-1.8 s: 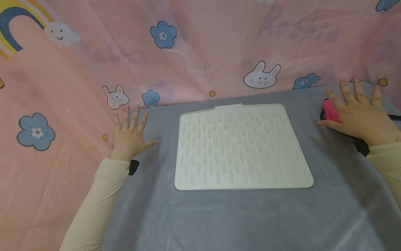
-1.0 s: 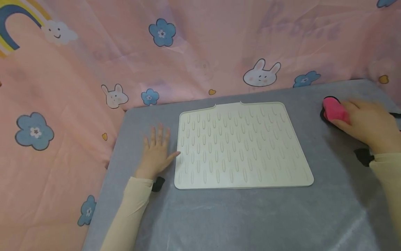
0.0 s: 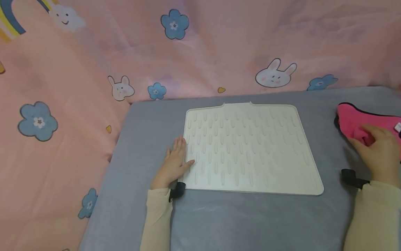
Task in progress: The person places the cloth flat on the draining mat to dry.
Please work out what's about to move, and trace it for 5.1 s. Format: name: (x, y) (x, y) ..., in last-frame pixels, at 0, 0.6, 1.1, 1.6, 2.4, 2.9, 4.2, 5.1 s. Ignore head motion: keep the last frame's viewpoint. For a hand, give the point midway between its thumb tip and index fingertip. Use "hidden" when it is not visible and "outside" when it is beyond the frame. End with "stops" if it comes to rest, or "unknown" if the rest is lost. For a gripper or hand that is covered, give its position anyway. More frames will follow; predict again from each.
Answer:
pink cloth with black trim: (368, 124) (371, 125) (372, 126) (371, 126) (359, 127) (349, 131) (337, 135) (333, 137)
right hand: (361, 131) (362, 133) (366, 136) (368, 135) (367, 127) (361, 122) (355, 119) (347, 119)

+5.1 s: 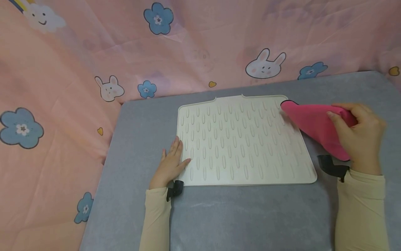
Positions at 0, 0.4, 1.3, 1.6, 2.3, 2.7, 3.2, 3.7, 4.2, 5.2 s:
pink cloth with black trim: (321, 125) (322, 125) (318, 126) (312, 128) (304, 127) (298, 129) (290, 131) (268, 144) (272, 140) (265, 139)
right hand: (336, 107) (336, 107) (333, 108) (327, 110) (316, 111) (310, 114) (301, 115) (274, 130) (256, 164) (251, 150)

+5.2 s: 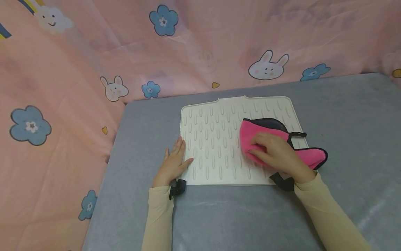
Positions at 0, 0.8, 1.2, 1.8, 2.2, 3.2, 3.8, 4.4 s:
pink cloth with black trim: (268, 139) (240, 146) (240, 147) (240, 155) stops
left hand: (194, 149) (194, 149) (193, 151) (216, 135) (226, 130) (223, 131) stops
right hand: (254, 151) (236, 148) (235, 160) (250, 143) (263, 137) (256, 139) stops

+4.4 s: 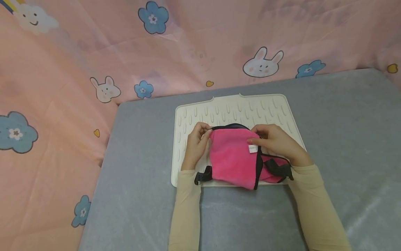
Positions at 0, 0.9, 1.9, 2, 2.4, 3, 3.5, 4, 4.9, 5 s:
pink cloth with black trim: (237, 157) (246, 151) (247, 146) (247, 146) (238, 143) (234, 146) (233, 148) (232, 148) (234, 140) (234, 140)
left hand: (217, 130) (223, 146) (212, 144) (211, 143) (202, 132) (200, 137) (196, 139) (196, 142) (198, 136) (197, 138)
right hand: (253, 141) (266, 122) (283, 115) (284, 116) (279, 119) (273, 128) (275, 137) (275, 144) (277, 129) (276, 131)

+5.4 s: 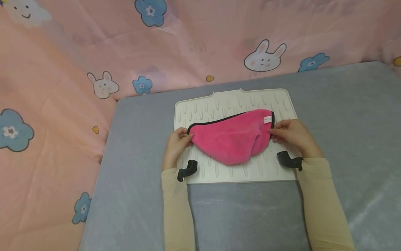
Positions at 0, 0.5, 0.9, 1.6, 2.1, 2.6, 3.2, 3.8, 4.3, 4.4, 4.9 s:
pink cloth with black trim: (233, 137) (233, 129) (233, 131) (231, 131) (232, 130) (231, 130) (230, 128) (229, 128) (230, 125) (231, 126) (231, 131)
left hand: (199, 135) (194, 126) (203, 130) (197, 129) (202, 135) (201, 137) (200, 133) (200, 132) (195, 128) (193, 128) (198, 136)
right hand: (275, 131) (281, 120) (275, 123) (274, 128) (276, 122) (272, 130) (271, 127) (270, 128) (277, 121) (280, 119) (278, 127)

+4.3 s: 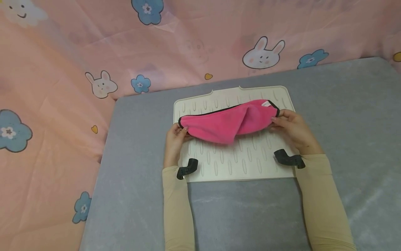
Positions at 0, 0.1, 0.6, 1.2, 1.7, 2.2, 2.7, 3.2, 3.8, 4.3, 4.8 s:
left hand: (193, 127) (191, 127) (197, 134) (195, 132) (191, 128) (199, 142) (198, 138) (194, 134) (192, 131) (198, 139) (195, 136)
right hand: (276, 119) (279, 116) (276, 125) (274, 129) (285, 120) (280, 127) (280, 127) (282, 128) (285, 127) (282, 130) (284, 132)

